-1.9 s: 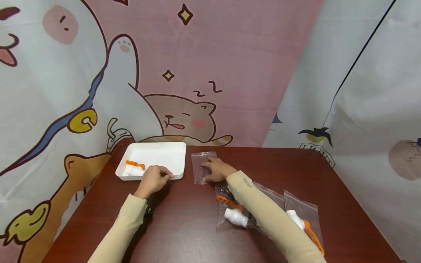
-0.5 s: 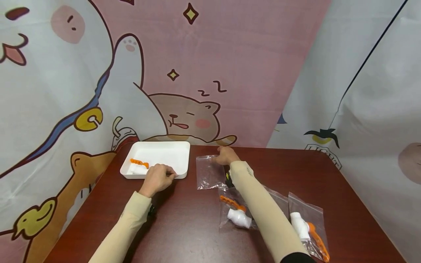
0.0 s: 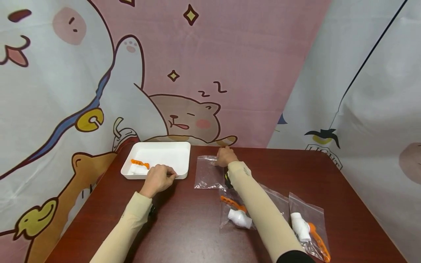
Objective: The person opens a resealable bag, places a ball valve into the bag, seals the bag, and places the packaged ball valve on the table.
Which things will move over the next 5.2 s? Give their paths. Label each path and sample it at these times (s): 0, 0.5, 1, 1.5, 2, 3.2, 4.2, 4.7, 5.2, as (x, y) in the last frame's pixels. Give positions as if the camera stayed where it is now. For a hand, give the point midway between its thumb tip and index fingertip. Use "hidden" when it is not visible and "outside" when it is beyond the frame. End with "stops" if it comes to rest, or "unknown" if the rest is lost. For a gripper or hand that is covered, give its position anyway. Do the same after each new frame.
clear resealable plastic bag: (210, 172) (203, 173) (205, 169) (212, 159) (220, 154) (218, 174) (216, 181) (218, 180) (213, 182)
left hand: (180, 176) (180, 176) (180, 176) (180, 177) (181, 177) (209, 164) (218, 177) (217, 174) (220, 184)
right hand: (221, 162) (222, 161) (222, 154) (227, 147) (235, 144) (230, 161) (227, 165) (221, 176) (218, 179)

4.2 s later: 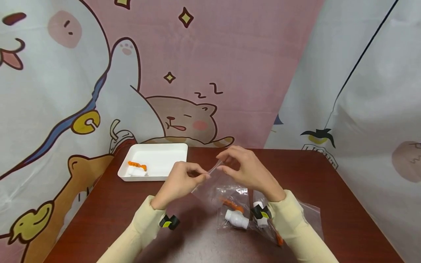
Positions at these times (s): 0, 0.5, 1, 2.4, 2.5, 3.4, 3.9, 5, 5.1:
left hand: (214, 178) (213, 174) (216, 185) (211, 182) (209, 182) (206, 185) (215, 186) (204, 185) (203, 185)
right hand: (222, 166) (217, 177) (214, 179) (226, 180) (227, 179) (235, 178) (222, 182) (230, 175) (229, 175)

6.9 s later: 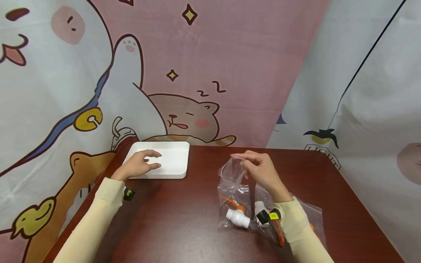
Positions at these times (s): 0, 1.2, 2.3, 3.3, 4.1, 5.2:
white ball valve with orange handle: hidden (144, 169) (146, 169) (149, 162) (152, 155) (174, 158)
left hand: (165, 161) (151, 170) (153, 172) (156, 165) (163, 155) (181, 152)

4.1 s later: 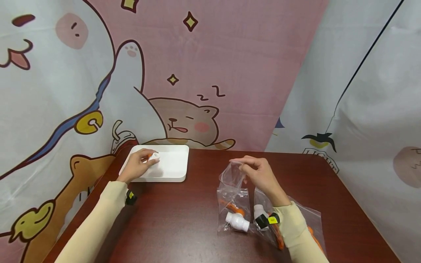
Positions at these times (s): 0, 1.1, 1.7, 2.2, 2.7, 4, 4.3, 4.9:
clear resealable plastic bag: (231, 182) (229, 183) (228, 184) (226, 184) (224, 187) (220, 193) stops
white ball valve with orange handle: (153, 158) (175, 160) (187, 161) (200, 164) (213, 167) (223, 176) (223, 178) (222, 182)
left hand: (162, 158) (181, 154) (193, 155) (206, 157) (220, 160) (232, 174) (232, 176) (232, 180)
right hand: (240, 165) (238, 165) (236, 166) (234, 166) (231, 168) (227, 169) stops

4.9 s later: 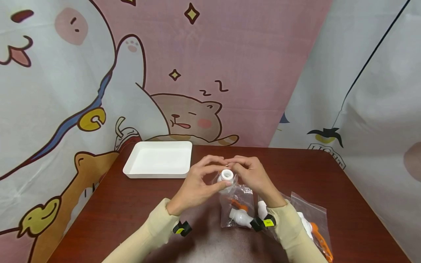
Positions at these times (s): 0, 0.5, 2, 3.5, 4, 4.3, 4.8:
clear resealable plastic bag: (225, 190) (225, 189) (217, 182) (226, 184) (227, 181) (227, 181) (242, 181)
white ball valve with orange handle: (226, 180) (225, 184) (217, 182) (224, 189) (223, 186) (223, 186) (245, 186)
left hand: (236, 178) (232, 174) (217, 161) (215, 175) (216, 169) (215, 164) (204, 164)
right hand: (231, 164) (229, 166) (234, 183) (245, 175) (246, 170) (246, 166) (255, 166)

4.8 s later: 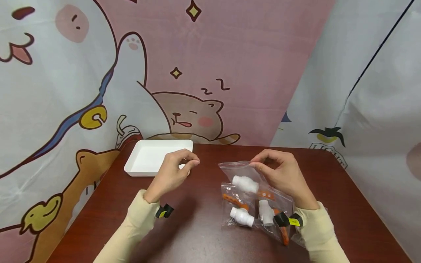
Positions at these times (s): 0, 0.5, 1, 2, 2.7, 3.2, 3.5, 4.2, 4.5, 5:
clear resealable plastic bag: (243, 180) (240, 179) (239, 179) (228, 186) (227, 188) (225, 187) (224, 187) (229, 188) stops
white ball valve with orange handle: (246, 186) (239, 185) (236, 183) (226, 190) (226, 193) (223, 191) (222, 190) (228, 191) stops
left hand: (205, 163) (224, 166) (224, 167) (230, 172) (230, 174) (229, 173) (228, 172) (231, 175) stops
right hand: (257, 165) (256, 164) (257, 164) (233, 172) (230, 176) (230, 175) (232, 176) stops

